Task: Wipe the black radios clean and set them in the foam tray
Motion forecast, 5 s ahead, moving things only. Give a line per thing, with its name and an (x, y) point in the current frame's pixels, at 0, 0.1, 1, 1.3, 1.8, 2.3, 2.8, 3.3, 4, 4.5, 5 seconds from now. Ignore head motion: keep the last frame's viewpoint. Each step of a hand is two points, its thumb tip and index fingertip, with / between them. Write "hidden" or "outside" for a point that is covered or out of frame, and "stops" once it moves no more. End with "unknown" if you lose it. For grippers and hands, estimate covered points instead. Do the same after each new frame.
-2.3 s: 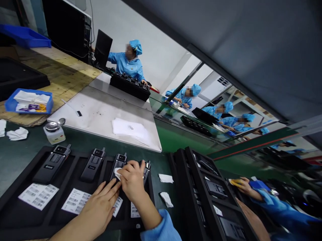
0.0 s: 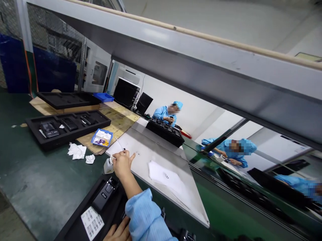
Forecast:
small crumpled white wipe: (111, 159) (112, 160) (138, 192) (151, 205) (151, 201) (150, 205) (137, 215) (126, 203) (135, 206) (114, 181) (117, 184)
right hand: (114, 158)/(111, 156) (118, 158)/(115, 156) (143, 196)/(139, 194) (151, 204)/(147, 203) (151, 200)/(146, 196) (152, 205)/(147, 202) (137, 213)/(132, 209) (131, 210)/(127, 207) (138, 210)/(133, 206) (115, 184)/(114, 183) (119, 184)/(117, 184)

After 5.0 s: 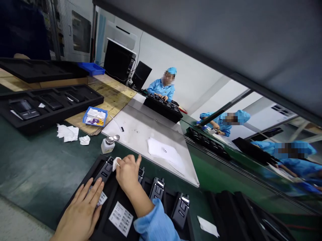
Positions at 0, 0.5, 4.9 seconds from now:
small crumpled white wipe: (116, 163) (106, 177) (192, 196)
right hand: (117, 164)/(115, 163) (105, 179)/(101, 177) unknown

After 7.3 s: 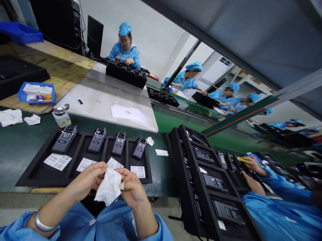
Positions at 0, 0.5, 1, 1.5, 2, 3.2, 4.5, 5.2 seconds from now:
folded white wipe: (109, 187) (109, 186) (111, 178) (108, 180) (112, 174) (57, 157) (60, 112) (61, 113)
left hand: (110, 166)/(106, 173) (104, 182)/(111, 167) (106, 182)/(95, 153) (101, 180)/(102, 159) (101, 175)/(103, 169) (53, 158)/(68, 152) (61, 166)/(63, 156) (62, 166)/(64, 153)
right hand: (121, 188)/(115, 172) (116, 180)/(118, 172) (121, 175)/(123, 164) (117, 180)/(116, 180) (114, 174)/(115, 173) (67, 161)/(54, 156) (63, 117)/(57, 116) (67, 116)/(61, 116)

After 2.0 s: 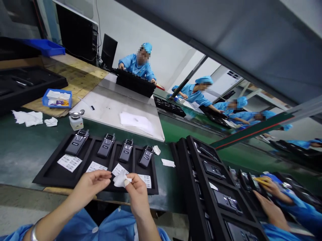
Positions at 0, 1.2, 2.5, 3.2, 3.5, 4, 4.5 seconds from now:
folded white wipe: (122, 179) (72, 157) (77, 116) (78, 117) (77, 133) (89, 133) (89, 138)
left hand: (111, 179)/(112, 173) (69, 158)/(81, 153) (73, 166)/(76, 157) (74, 167)/(77, 154) stops
right hand: (124, 179)/(124, 179) (80, 162)/(69, 156) (79, 120)/(74, 119) (82, 120)/(78, 119) (85, 133)/(77, 133) (92, 132)/(85, 135) (93, 137)/(85, 138)

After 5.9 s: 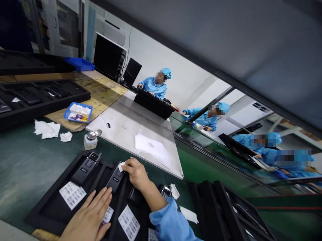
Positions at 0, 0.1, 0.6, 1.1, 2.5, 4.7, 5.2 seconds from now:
folded white wipe: (121, 167) (124, 169) (112, 180) (138, 171) (162, 181) hidden hidden
black handheld radio: (86, 168) (86, 168) (86, 168) (86, 168) (86, 168) (86, 177) (78, 194)
left hand: (107, 217)/(114, 196) (107, 217)/(114, 196) (107, 218)/(114, 196) (129, 231)/(141, 211) (155, 239)/(169, 227) (89, 182)/(79, 159) (79, 201)/(67, 174)
right hand: (127, 167)/(119, 168) (132, 171)/(123, 172) (114, 188)/(109, 180) (150, 175)/(141, 174) (179, 189)/(170, 186) unknown

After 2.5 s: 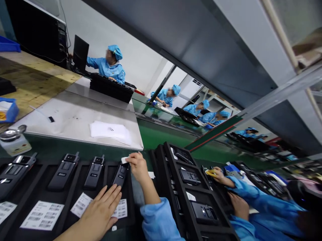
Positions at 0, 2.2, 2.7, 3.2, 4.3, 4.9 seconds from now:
folded white wipe: (124, 160) hidden hidden hidden hidden (142, 187)
black handheld radio: (13, 175) outside outside outside outside outside
left hand: (112, 210)/(123, 195) (5, 194)/outside outside outside outside outside

